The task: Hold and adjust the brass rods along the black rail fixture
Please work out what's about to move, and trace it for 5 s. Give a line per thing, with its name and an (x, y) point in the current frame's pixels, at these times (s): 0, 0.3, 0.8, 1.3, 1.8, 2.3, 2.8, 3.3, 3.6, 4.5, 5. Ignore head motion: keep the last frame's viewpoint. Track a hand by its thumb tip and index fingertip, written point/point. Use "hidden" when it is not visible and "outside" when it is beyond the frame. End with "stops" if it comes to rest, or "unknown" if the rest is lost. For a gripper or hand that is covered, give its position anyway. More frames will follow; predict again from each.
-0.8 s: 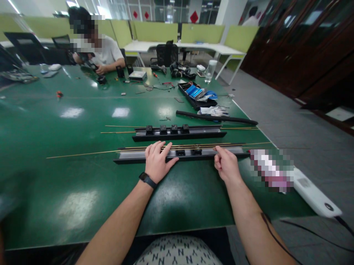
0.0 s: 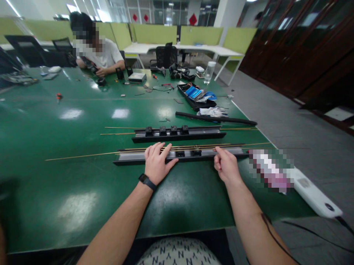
left hand: (176, 159)/(171, 145) (176, 158)/(171, 145) (176, 159)/(171, 145) (176, 159)/(171, 145) (176, 159)/(171, 146) (176, 159)/(171, 145) (186, 166)/(185, 152) (196, 185)/(196, 178) (197, 184)/(197, 178) (170, 156)/(168, 145) (166, 155)/(168, 145)

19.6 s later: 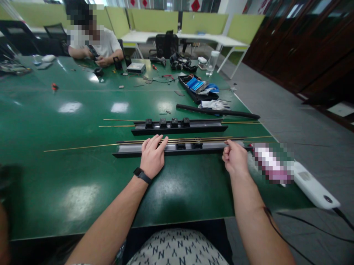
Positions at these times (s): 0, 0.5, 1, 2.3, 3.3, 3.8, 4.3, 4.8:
right hand: (227, 139)/(227, 142) (227, 138)/(227, 142) (228, 139)/(227, 142) (227, 139)/(226, 142) (227, 138)/(228, 142) (222, 138)/(223, 143) (218, 139)/(217, 143) (218, 140)/(218, 144)

